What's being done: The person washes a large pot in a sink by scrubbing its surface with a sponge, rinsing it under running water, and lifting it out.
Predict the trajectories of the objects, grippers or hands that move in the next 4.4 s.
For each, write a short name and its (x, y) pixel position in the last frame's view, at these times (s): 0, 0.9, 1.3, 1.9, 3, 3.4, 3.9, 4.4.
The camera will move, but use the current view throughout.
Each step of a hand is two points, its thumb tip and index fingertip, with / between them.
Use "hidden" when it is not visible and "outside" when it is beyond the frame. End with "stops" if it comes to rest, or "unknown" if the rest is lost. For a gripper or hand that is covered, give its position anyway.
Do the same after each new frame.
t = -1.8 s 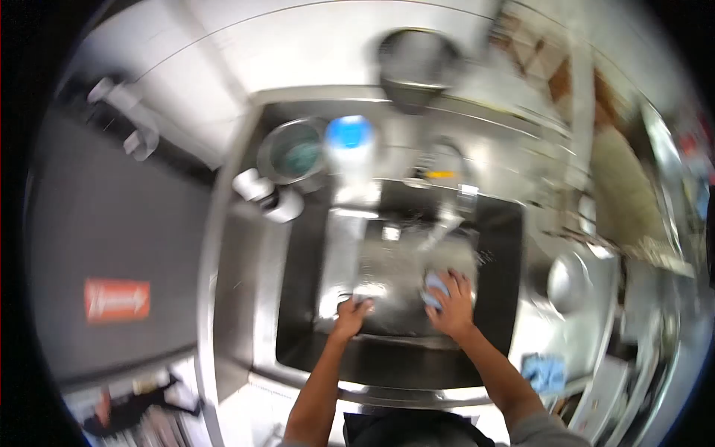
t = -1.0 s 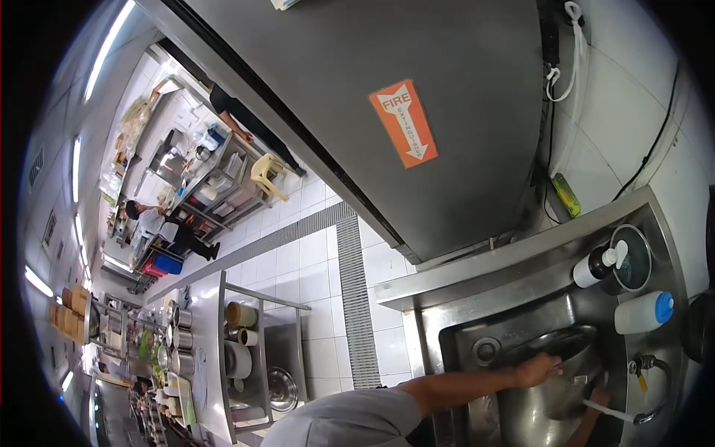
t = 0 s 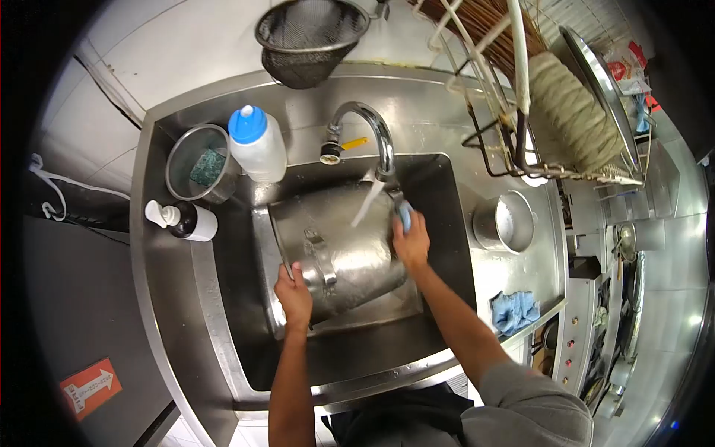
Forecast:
large steel pot: (338, 248) (337, 243) (338, 238) (342, 242) (353, 270) (363, 278) (369, 285) (336, 260)
blue sponge with steel scourer: (403, 215) (316, 203) (324, 261) (359, 274) (403, 233) (370, 224) (352, 310) (392, 280)
left hand: (297, 263)/(297, 275) (306, 271)/(304, 274) (302, 261)/(307, 265) (303, 258)/(309, 258) (299, 285)/(297, 295) (312, 299)/(312, 306) (315, 265)/(318, 270) (295, 312)/(294, 315)
right hand: (396, 224)/(403, 212) (312, 234)/(306, 221) (329, 257)/(324, 245) (366, 290)/(354, 272) (398, 247)/(401, 230) (366, 221)/(373, 215) (363, 318)/(346, 306) (391, 286)/(392, 267)

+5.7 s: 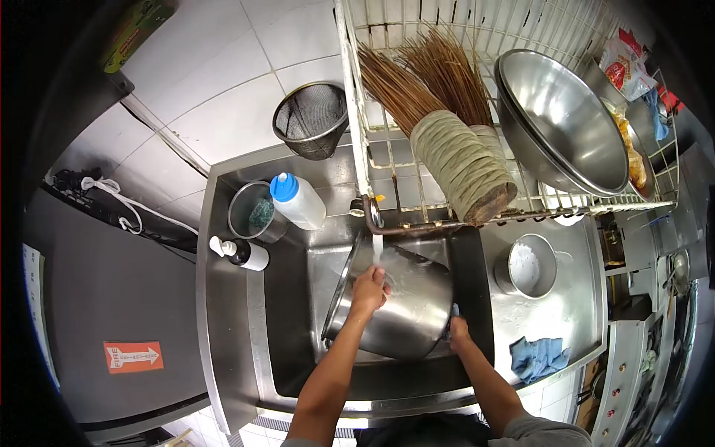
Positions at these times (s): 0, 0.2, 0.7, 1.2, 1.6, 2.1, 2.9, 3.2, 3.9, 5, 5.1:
large steel pot: (391, 297) (387, 299) (392, 297) (417, 296) (368, 287) (370, 317) (360, 304) (369, 303) (395, 313) stops
blue sponge with steel scourer: (455, 314) (454, 311) (464, 316) (476, 322) (418, 316) (393, 313) (341, 303) (306, 348) (380, 297) stops
dark pump bottle with white label: (244, 254) (244, 254) (244, 254) (244, 254) (244, 254) (244, 254) (244, 254) (244, 254) (244, 254) (254, 273) (240, 260)
left hand: (383, 271)/(385, 267) (370, 266)/(375, 264) (424, 332)/(430, 327) (384, 329)/(384, 328) (354, 323)/(352, 326) (378, 340)/(373, 333) (302, 314)/(312, 314) (312, 340)/(310, 337) (337, 304)/(320, 291) (240, 263)/(240, 263) (227, 254)/(225, 252)
right hand: (451, 310)/(444, 317) (448, 307)/(449, 309) (456, 313)/(440, 310) (472, 315)/(467, 308) (418, 313)/(422, 307) (429, 293)/(417, 295) (353, 307)/(356, 292) (320, 336)/(323, 328) (390, 303)/(383, 284) (298, 216)/(316, 191) (306, 249)/(319, 221)

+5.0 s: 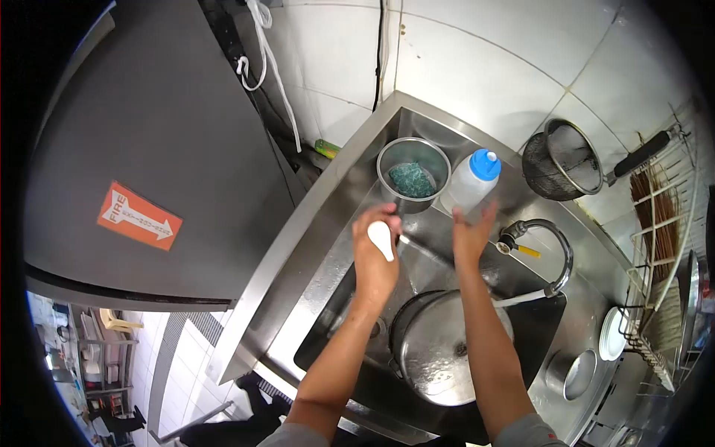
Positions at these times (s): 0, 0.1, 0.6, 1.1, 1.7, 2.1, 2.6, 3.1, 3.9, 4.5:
blue sponge with steel scourer: (494, 341) (496, 341) (498, 343) (487, 374) (598, 381) (577, 362) (606, 369) (544, 399) (525, 408) (481, 328)
dark pump bottle with white label: (381, 236) (373, 210) (373, 201) stops
yellow faucet lever: (530, 251) (530, 251) (530, 251) (530, 252) (508, 257) stops
left hand: (394, 223)/(393, 222) (383, 201)/(383, 197) (399, 205)/(363, 192) (521, 243)/(522, 252) (473, 380)/(489, 362) (491, 386)/(511, 371) (482, 396)/(502, 383) (481, 397)/(498, 379) (468, 324)/(471, 300) (438, 348)/(445, 328)
right hand: (458, 213)/(491, 205) (453, 253)/(482, 236) (473, 360)/(482, 343) (461, 383)/(473, 367) (579, 383)/(594, 374) (559, 356)/(575, 347) (589, 371)/(605, 366) (523, 389)/(540, 374) (505, 405)/(520, 398) (467, 336)/(485, 319)

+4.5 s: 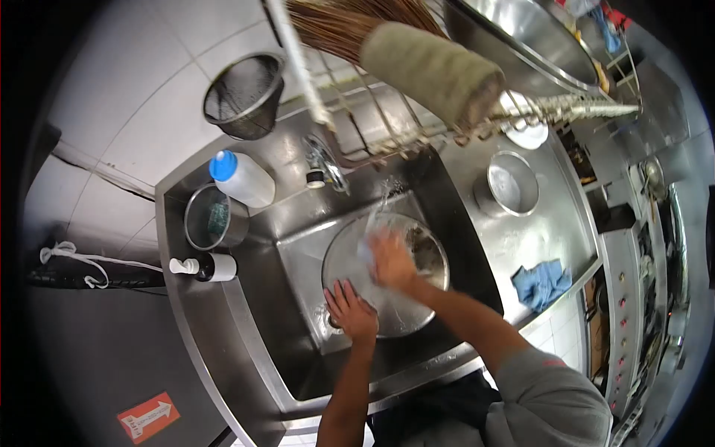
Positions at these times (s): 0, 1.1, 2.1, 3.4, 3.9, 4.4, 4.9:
blue sponge with steel scourer: (368, 253) (329, 274) (403, 228) (396, 230) (428, 288) (419, 300) (361, 304)
left hand: (358, 299)/(344, 282) (390, 303)/(390, 290) (386, 295)/(376, 276) (384, 294)/(375, 277) (382, 296)/(373, 281) (376, 299)/(370, 285) (335, 324)/(321, 319)
right hand: (375, 265)/(372, 239) (339, 271)/(328, 255) (406, 252)/(405, 226) (399, 250)/(396, 227) (422, 292)/(425, 272) (423, 305)/(413, 290) (376, 316)/(360, 308)

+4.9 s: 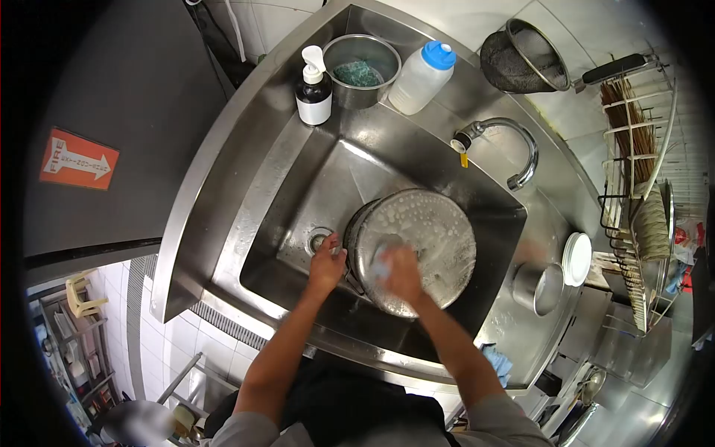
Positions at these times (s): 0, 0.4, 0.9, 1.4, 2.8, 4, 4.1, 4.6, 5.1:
blue sponge with steel scourer: (384, 259) (381, 235) (397, 187) (379, 273) (389, 249) (444, 259) (412, 287) (436, 208) (457, 248)
left hand: (343, 252)/(334, 236) (333, 266)/(325, 248) (331, 265)/(324, 245) (330, 265)/(328, 245) (333, 271)/(334, 247) (421, 242)/(429, 220) (420, 238)/(428, 216) (406, 236)/(419, 210) (407, 235)/(418, 210)
right hand: (383, 280)/(383, 262) (373, 255)/(376, 238) (384, 206)/(393, 186) (382, 279)/(389, 261) (397, 254)/(404, 240) (439, 263)/(456, 250) (418, 284)/(430, 267) (426, 224)/(436, 205) (452, 258)/(468, 247)

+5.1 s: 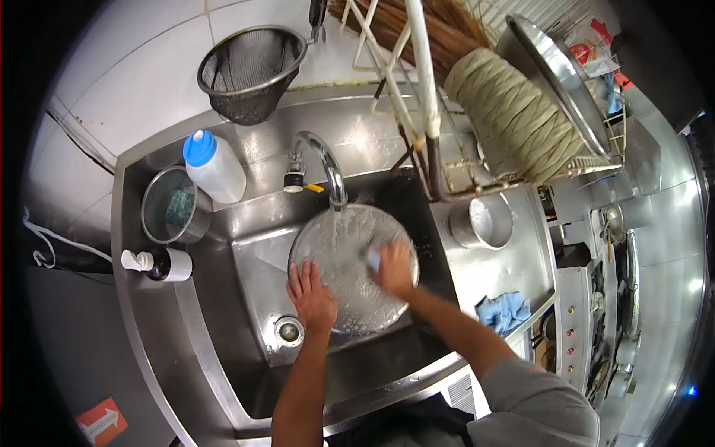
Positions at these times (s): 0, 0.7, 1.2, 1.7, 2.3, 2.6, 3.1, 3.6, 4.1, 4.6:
large steel pot: (353, 269) (353, 269) (353, 269) (353, 269) (353, 269) (353, 269) (353, 269) (353, 269) (344, 270) (293, 289)
blue sponge with steel scourer: (375, 258) (342, 213) (429, 282) (288, 288) (293, 264) (388, 326) (294, 232) (382, 204) (416, 260) (251, 238)
left hand: (324, 290)/(313, 264) (322, 286)/(307, 260) (319, 284)/(302, 261) (263, 310)/(249, 304) (274, 313)/(254, 304) (285, 302)/(265, 289) (387, 294)/(376, 268) (339, 239)/(317, 220) (343, 224)/(333, 200) (305, 288)/(280, 271)
right hand: (380, 269)/(384, 249) (338, 220)/(349, 208) (416, 274)/(420, 280) (294, 296)/(288, 281) (305, 283)/(292, 269) (397, 332)/(379, 317) (292, 242)/(303, 230) (373, 218)/(385, 210) (406, 255)/(419, 259) (255, 237)/(263, 224)

